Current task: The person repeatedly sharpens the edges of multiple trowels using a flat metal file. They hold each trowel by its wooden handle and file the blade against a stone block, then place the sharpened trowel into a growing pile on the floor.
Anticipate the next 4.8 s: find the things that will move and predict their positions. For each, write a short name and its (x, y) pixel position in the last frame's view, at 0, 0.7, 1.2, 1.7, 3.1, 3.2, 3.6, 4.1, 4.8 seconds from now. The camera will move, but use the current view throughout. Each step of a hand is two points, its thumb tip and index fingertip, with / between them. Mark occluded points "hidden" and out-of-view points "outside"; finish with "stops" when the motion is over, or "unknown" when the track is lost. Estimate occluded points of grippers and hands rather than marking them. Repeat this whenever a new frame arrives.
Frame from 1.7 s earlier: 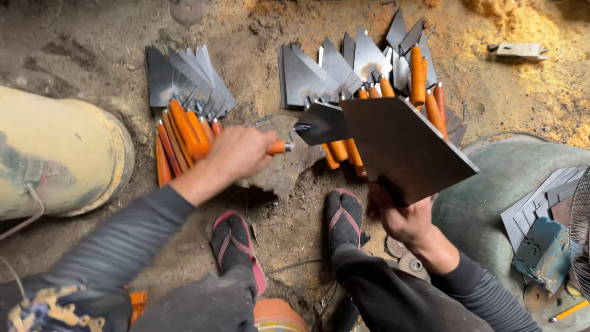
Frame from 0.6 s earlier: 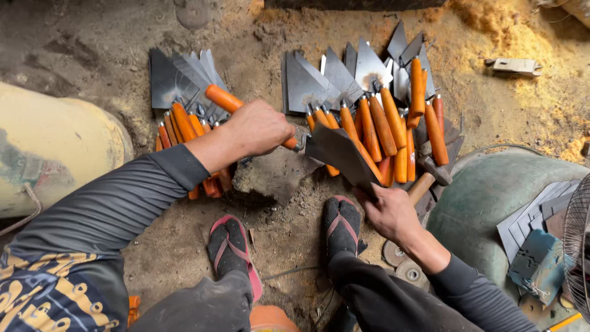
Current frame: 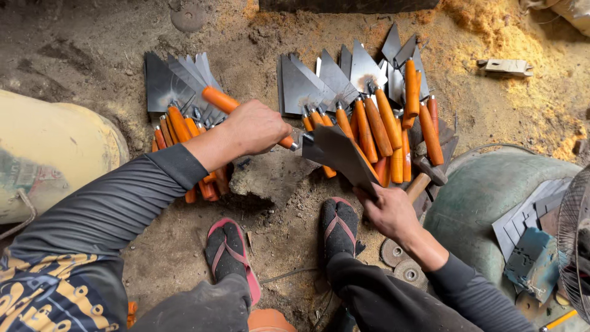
flat kite-shaped metal plate: (347, 159) (344, 154) (355, 155) (355, 155) (391, 133) (420, 145) (347, 140) (326, 163) (350, 158)
orange-handled trowel: (297, 145) (299, 142) (178, 70) (177, 93) (173, 108) stops
orange-handled trowel: (305, 114) (305, 114) (305, 114) (305, 114) (299, 140) (293, 147) (298, 145) (291, 146) (283, 137)
left hand: (276, 132)/(272, 134) (279, 130)/(277, 132) (190, 96)/(174, 90) (187, 108)/(183, 101) (301, 160)/(294, 168) (298, 163)/(294, 171) (305, 172)/(298, 174) (262, 151)/(263, 143) (261, 151)/(262, 138)
right hand: (363, 197)/(361, 186) (362, 194)/(358, 181) (364, 205)/(355, 195) (359, 198)/(359, 198) (372, 186)/(370, 199) (382, 189)/(377, 182) (346, 191)/(345, 189) (351, 189)/(355, 184) (359, 196)/(360, 194)

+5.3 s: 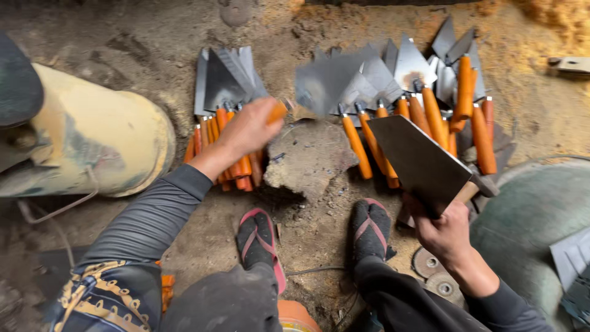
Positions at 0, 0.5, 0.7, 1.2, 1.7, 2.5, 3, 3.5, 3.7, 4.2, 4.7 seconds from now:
flat kite-shaped metal plate: (420, 161) (410, 156) (448, 136) (499, 124) (440, 135) (431, 134) (373, 143) (367, 159) (409, 155) (372, 141) (374, 145)
orange-handled trowel: (289, 104) (209, 90) (235, 88) stops
orange-handled trowel: (344, 113) (344, 113) (344, 113) (355, 120) (323, 116) (332, 129) (330, 133) (329, 139) (330, 136) (297, 93) (252, 71)
left hand: (279, 122)/(273, 109) (214, 100)/(198, 86) (250, 89)/(240, 78) (359, 118)/(354, 118) (325, 142)/(316, 147) (311, 155)/(303, 144) (295, 126)/(294, 124) (298, 125)/(296, 124) (301, 125)/(296, 124) (306, 130)/(292, 133) (270, 108)/(257, 107)
right hand: (410, 201)/(407, 195) (406, 201)/(404, 200) (426, 186)/(421, 197) (458, 174)/(442, 187) (420, 180)/(415, 191) (404, 186)/(405, 182) (398, 192)/(390, 177) (394, 194)/(394, 188) (405, 191)/(398, 182) (374, 184)/(376, 191) (376, 186)/(377, 198)

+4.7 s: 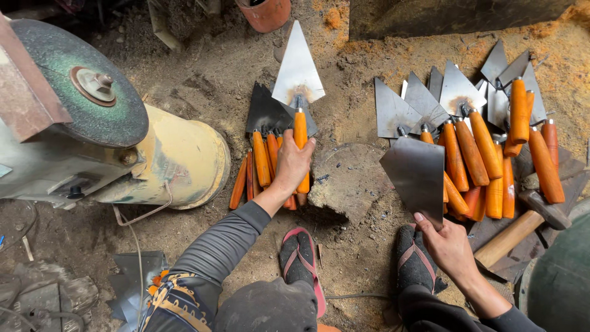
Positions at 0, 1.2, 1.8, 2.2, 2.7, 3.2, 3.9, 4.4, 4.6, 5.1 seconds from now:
flat kite-shaped metal plate: (417, 175) (524, 163) (530, 171) (557, 240) (475, 189) (436, 181) (448, 197) (431, 181) (433, 180) (579, 160)
orange-handled trowel: (300, 108) (255, 125) (255, 125) (255, 125) (255, 125) (255, 125) (255, 125) hidden hidden hidden
orange-handled trowel: (402, 132) (419, 136) (402, 107) (375, 163) (367, 169) (367, 168) (371, 176) (256, 101) (257, 124) (253, 124)
left hand: (314, 139)/(303, 139) (416, 149)/(411, 149) (392, 136)/(384, 136) (382, 186)/(375, 192) (345, 187)/(341, 174) (336, 170)/(339, 161) (343, 167)/(342, 165) (263, 121)/(247, 104) (268, 128)/(254, 116) (437, 127)/(420, 128)
right hand: (420, 217)/(421, 230) (488, 208)/(471, 222) (491, 213)/(477, 222) (467, 220)/(459, 211) (443, 220)/(440, 214) (436, 214)/(432, 204) (435, 216)/(434, 210) (430, 222)/(430, 228) (431, 218)/(436, 232) (531, 197)/(510, 209)

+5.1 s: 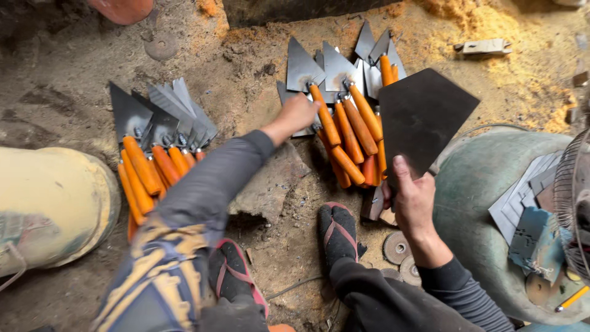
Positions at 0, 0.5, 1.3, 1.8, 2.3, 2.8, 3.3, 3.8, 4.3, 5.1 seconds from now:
flat kite-shaped metal plate: (424, 116) (393, 124) (349, 167) (367, 173) (321, 148) (283, 167) (281, 170) (285, 165) (403, 125) (347, 133)
orange-handled trowel: (312, 84) (271, 107) (268, 172) (260, 172) (231, 142) (213, 138) (194, 125) (115, 131) (125, 139) (125, 139)
orange-handled trowel: (313, 126) (313, 126) (313, 126) (313, 126) (313, 126) (313, 126) (313, 126) (313, 126) (326, 139) (256, 177)
left hand: (320, 103)/(306, 106) (285, 140)/(281, 147) (279, 204)/(270, 202) (240, 197)/(237, 186) (257, 175)/(246, 176) (241, 161)/(231, 162) (218, 153)/(209, 149) (137, 147)/(110, 140) (333, 136)/(331, 126) (274, 195)/(257, 171)
right hand: (398, 157)/(386, 171) (374, 168)/(363, 176) (333, 198)/(330, 200) (344, 207)/(339, 204) (323, 186)/(323, 199) (292, 190)/(294, 213) (291, 193)/(294, 216) (297, 190)/(300, 213) (398, 157)/(377, 176) (338, 189)/(335, 204)

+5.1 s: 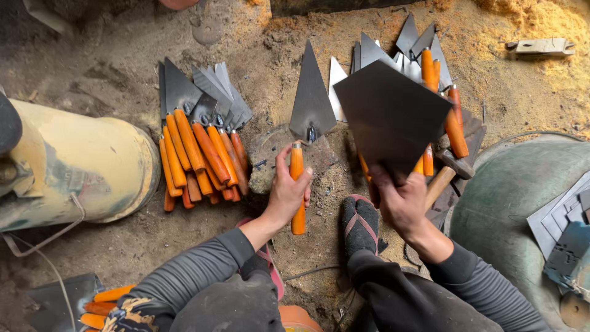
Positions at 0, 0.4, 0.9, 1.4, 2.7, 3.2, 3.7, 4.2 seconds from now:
flat kite-shaped metal plate: (391, 113) (336, 144) (342, 142) (323, 158) (466, 110) (484, 113) (343, 147) (347, 128)
orange-handled trowel: (300, 141) (289, 144) (289, 146) (290, 152) (173, 94) stops
orange-handled trowel: (337, 85) (337, 85) (337, 85) (337, 85) (337, 85) (330, 98) (313, 140) (302, 133)
left hand: (309, 171)/(295, 147) (307, 172)/(301, 173) (308, 176)/(303, 176) (308, 181)/(302, 179) (346, 119)/(350, 116) (333, 106)/(326, 106) (319, 162)/(315, 168) (314, 158)/(311, 164)
right hand: (375, 167)/(370, 184) (344, 186)/(349, 189) (338, 187)/(338, 187) (339, 194)/(342, 192) (432, 153)/(421, 169) (442, 159)/(426, 177) (351, 188)/(350, 181) (353, 177)/(353, 174)

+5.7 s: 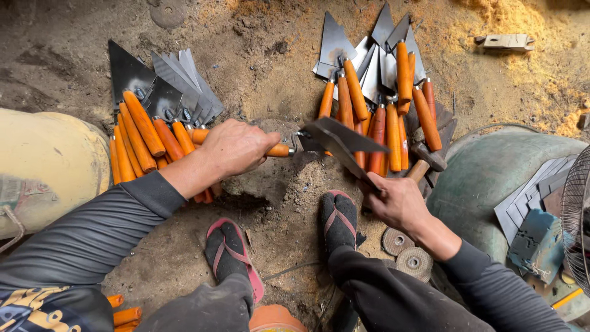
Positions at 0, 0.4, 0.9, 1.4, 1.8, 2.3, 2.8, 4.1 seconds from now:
flat kite-shaped metal plate: (339, 150) (356, 159) (363, 144) (370, 135) (421, 121) (453, 116) (460, 118) (338, 155)
orange-handled trowel: (295, 149) (298, 149) (189, 68) (150, 93) (144, 82) stops
orange-handled trowel: (331, 81) (331, 81) (331, 81) (331, 81) (331, 81) (331, 81) (353, 79) (311, 169)
orange-handled trowel: (345, 60) (345, 60) (345, 60) (345, 60) (345, 60) (357, 55) (353, 86) (353, 86)
left hand: (263, 148)/(265, 143) (269, 143)/(266, 143) (195, 97)/(173, 71) (157, 108)/(145, 86) (194, 83)/(183, 69) (373, 89)/(353, 62) (346, 85)/(329, 64) (304, 183)/(296, 178)
right hand: (372, 196)/(368, 180) (372, 192)/(375, 189) (374, 193)/(367, 184) (376, 180)/(372, 174) (406, 165)/(404, 181) (429, 157)/(420, 173) (437, 157)/(425, 173) (339, 190)/(339, 189)

